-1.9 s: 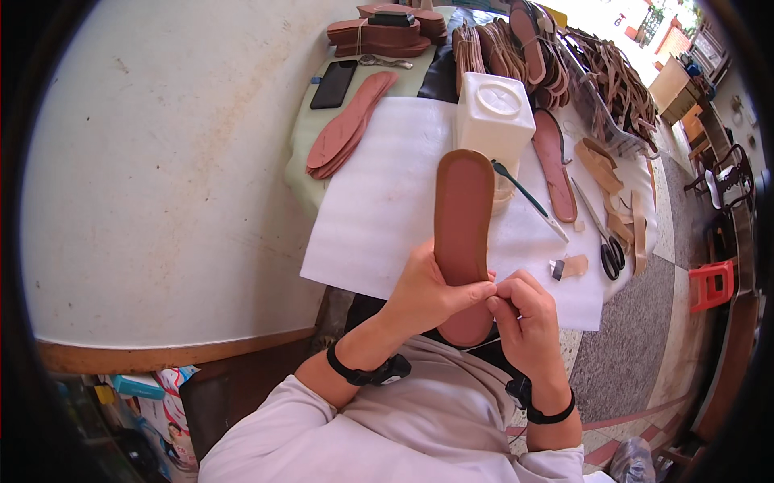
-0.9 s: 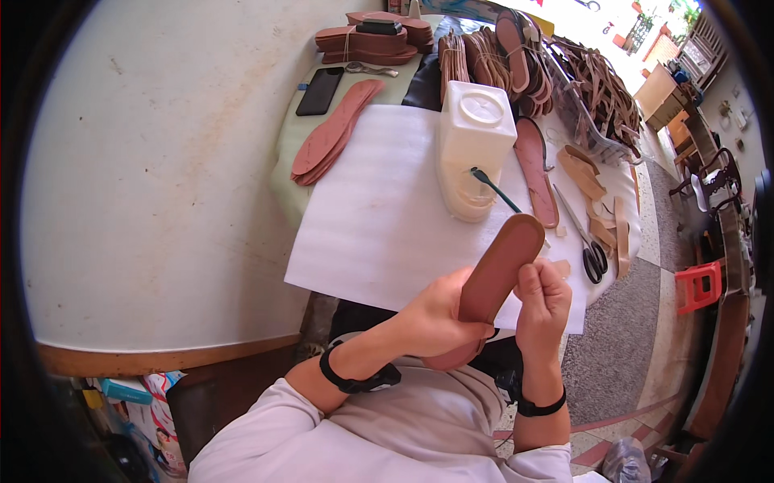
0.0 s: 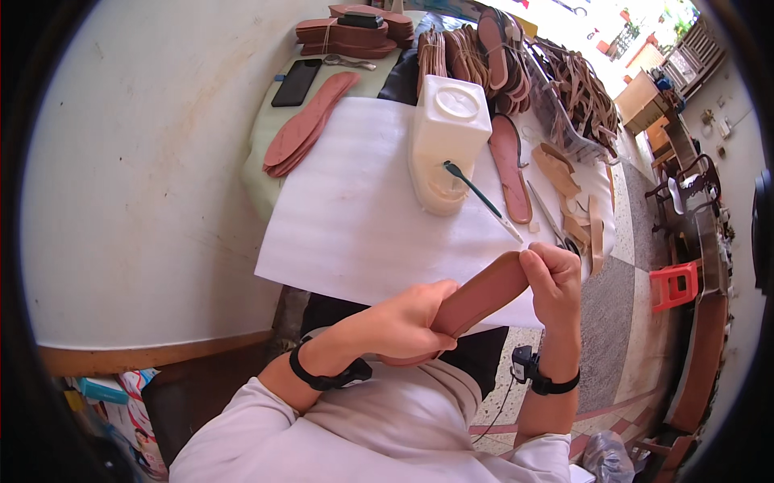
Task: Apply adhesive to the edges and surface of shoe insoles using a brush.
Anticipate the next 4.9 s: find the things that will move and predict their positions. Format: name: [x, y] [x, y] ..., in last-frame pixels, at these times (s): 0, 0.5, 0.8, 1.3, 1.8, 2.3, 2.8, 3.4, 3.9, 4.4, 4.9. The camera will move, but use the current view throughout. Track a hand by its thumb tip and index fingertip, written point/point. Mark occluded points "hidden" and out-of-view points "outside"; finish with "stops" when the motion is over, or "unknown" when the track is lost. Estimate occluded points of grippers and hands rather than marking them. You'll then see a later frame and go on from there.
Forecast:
reddish insole with tan edge trim: [462, 309] [459, 319] [458, 324] [447, 331] [465, 237] [437, 250] [452, 258] [437, 268] [431, 253] [430, 245] [561, 173]
left hand: [450, 339]/[460, 317] [447, 345]/[460, 319] [446, 347]/[462, 319] [434, 351]/[453, 310] [401, 285]/[399, 259] [423, 258]/[440, 275] [424, 252]/[440, 268] [415, 253]/[418, 264] [411, 240]/[413, 248] [400, 243]/[411, 242] [297, 186]/[283, 166]
right hand: [522, 252]/[525, 276] [517, 264]/[515, 277] [503, 287]/[510, 293] [502, 317]/[509, 317] [541, 268]/[530, 274] [480, 293]/[469, 307] [480, 277]/[471, 298] [460, 287]/[461, 310] [466, 292]/[456, 299] [491, 292]/[429, 293] [574, 204]/[572, 199]

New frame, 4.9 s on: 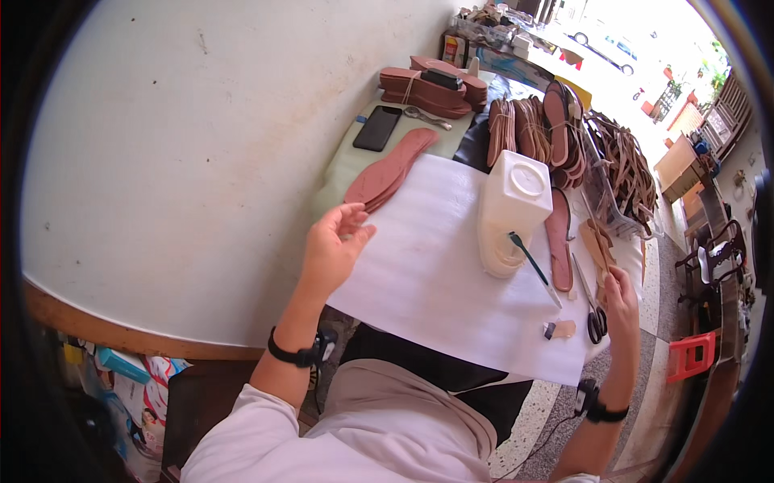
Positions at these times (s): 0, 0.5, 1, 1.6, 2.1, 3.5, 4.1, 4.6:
reddish insole with tan edge trim: [601, 248] [560, 226] [559, 234] stops
plain reddish-brown insole: [388, 168] [388, 166] [384, 165] [360, 138] [412, 209] stops
plain reddish-brown insole: hidden hidden hidden [387, 158] [375, 174] [482, 303] [488, 297] [488, 297]
teal and white toothbrush: [536, 268] [536, 268] [536, 268] [536, 268] [536, 268] [535, 263] [546, 256] [547, 255]
left hand: [373, 229]/[361, 208] [367, 205]/[345, 183] [365, 193]/[350, 179] [323, 175]/[322, 183] [328, 203]/[343, 204] [434, 293]/[440, 287] [437, 284]/[445, 279] [440, 287]/[444, 281]
right hand: [608, 275]/[607, 270] [553, 251]/[573, 244] [571, 266]/[582, 263] [571, 312]/[581, 300] [556, 305]/[564, 293] [548, 287]/[553, 278] [566, 277]/[565, 264] [569, 276]/[567, 264]

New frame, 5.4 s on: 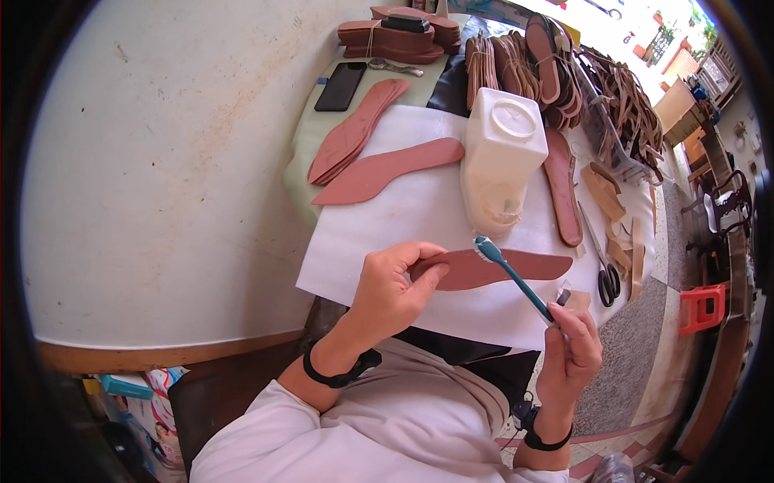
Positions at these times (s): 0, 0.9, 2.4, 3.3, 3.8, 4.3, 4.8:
plain reddish-brown insole: [481, 268] [476, 274] [458, 265] [467, 251] [477, 248] [491, 253] [508, 267]
teal and white toothbrush: [522, 285] [521, 287] [578, 287] [590, 279] [588, 275] [586, 278] [591, 283]
left hand: [443, 270]/[444, 255] [435, 272]/[438, 260] [401, 262]/[403, 251] [387, 254]/[386, 238] [396, 262]/[393, 245] [416, 281]/[416, 264] [442, 301]/[438, 282]
right hand: [548, 327]/[553, 305] [552, 326]/[554, 306] [597, 326]/[600, 309] [598, 324]/[598, 309] [581, 325]/[585, 306] [572, 326]/[575, 305] [569, 331]/[577, 307]

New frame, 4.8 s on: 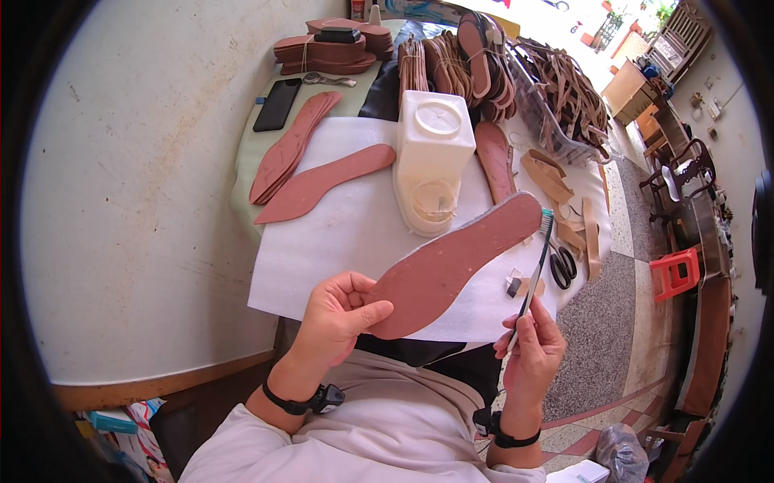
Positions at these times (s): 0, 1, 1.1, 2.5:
teal and white toothbrush: [538, 268] [519, 281] [518, 281] [468, 330]
left hand: [385, 304]/[379, 287] [385, 300]/[388, 289] [385, 300]/[387, 289] [389, 285]/[393, 279]
right hand: [525, 318]/[531, 294] [490, 334]/[508, 310] [489, 335]/[507, 311] [463, 372]/[467, 351]

